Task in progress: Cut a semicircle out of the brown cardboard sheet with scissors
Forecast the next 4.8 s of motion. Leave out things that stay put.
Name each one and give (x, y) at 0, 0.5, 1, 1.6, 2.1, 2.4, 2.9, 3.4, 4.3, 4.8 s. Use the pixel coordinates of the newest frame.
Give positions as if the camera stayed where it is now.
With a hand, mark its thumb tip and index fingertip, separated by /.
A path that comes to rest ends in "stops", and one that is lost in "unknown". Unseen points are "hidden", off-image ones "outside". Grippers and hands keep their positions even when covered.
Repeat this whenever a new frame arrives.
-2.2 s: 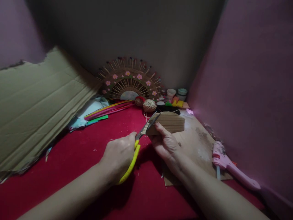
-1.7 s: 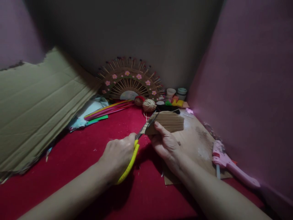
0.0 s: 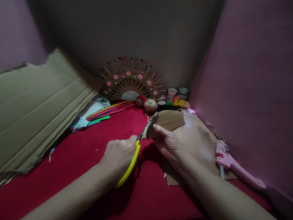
left hand: (132, 147)/(133, 146) (136, 146)/(137, 142) (134, 144)/(136, 136) (135, 144)/(136, 135) (132, 144)/(134, 142) (131, 143)/(132, 144) (131, 147)/(132, 146) (134, 144)/(135, 141) (131, 146)/(131, 147) (133, 146)/(135, 144)
right hand: (154, 126)/(156, 120) (160, 121)/(162, 115) (159, 123)/(160, 117) (159, 123)/(161, 118) (158, 123)/(160, 116) (158, 123)/(159, 118) stops

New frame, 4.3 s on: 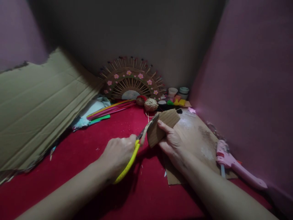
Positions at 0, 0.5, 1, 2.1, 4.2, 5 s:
small brown cardboard semicircle: (163, 125) (163, 126) (162, 127) (160, 128) (159, 129) (157, 131)
right hand: (158, 122)/(159, 119) (159, 121)/(160, 119) (158, 122)/(159, 119) (156, 125)/(158, 120) (155, 125)/(156, 121) (152, 129)/(153, 124)

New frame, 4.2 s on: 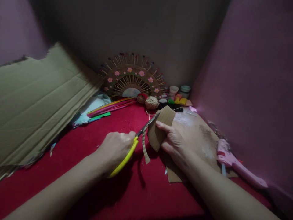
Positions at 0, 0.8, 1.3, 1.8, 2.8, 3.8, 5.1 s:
yellow-handled scissors: (135, 141) (136, 139) (128, 131) (125, 126) hidden (134, 139) (134, 139)
left hand: (130, 142)/(130, 143) (134, 141)/(134, 140) (135, 141)/(132, 145) (130, 141)/(137, 138) unknown
right hand: (156, 123)/(157, 119) (153, 127)/(154, 121) (153, 125)/(155, 120) (156, 123)/(156, 120) (160, 119)/(163, 116) (153, 125)/(155, 119) (153, 126)/(155, 121)

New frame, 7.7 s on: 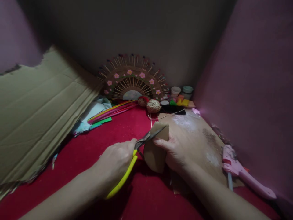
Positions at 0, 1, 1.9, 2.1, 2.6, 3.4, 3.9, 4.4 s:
yellow-handled scissors: (135, 154) (131, 154) (131, 156) (130, 156) (130, 157) (130, 157) (129, 158) (129, 159)
small brown cardboard semicircle: (156, 147) (155, 148) (154, 152) (154, 153) (155, 156) (156, 156) (156, 160) (155, 161)
left hand: (130, 153)/(136, 149) (129, 158)/(132, 156) (125, 158)/(131, 154) (123, 161)/(128, 157) (131, 155)/(137, 150) (126, 161)/(131, 157) (132, 156)/(134, 156) (131, 159)/(131, 158)
right hand: (154, 140)/(153, 133) (155, 134)/(152, 133) (153, 138)/(150, 136) (152, 139)/(150, 137) (151, 142)/(147, 139) (151, 141)/(148, 138) (148, 147)/(145, 146) (148, 148)/(144, 146)

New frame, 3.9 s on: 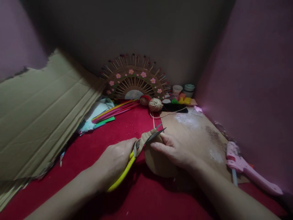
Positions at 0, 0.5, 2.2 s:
right hand: (152, 144)/(149, 143) (151, 145)/(148, 143) (150, 151)/(147, 149)

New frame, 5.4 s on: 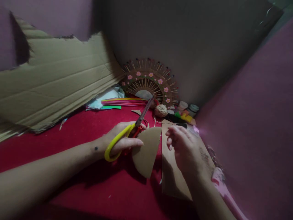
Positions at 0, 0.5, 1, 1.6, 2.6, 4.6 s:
yellow-handled scissors: (133, 127) (134, 127) (135, 127) (136, 141) (136, 145) (137, 147)
small brown cardboard semicircle: (147, 150) (152, 146) (153, 146) (164, 145) (161, 147) (162, 149)
left hand: (145, 142)/(145, 132) (145, 144)/(146, 133) (145, 145)/(145, 133) (138, 142)/(141, 139) (136, 144)/(140, 143) (136, 147)/(141, 141)
right hand: (174, 129)/(170, 132) (165, 135)/(164, 135) (165, 137)/(162, 133) (169, 136)/(167, 128) (164, 137)/(166, 134) (163, 139)/(167, 127)

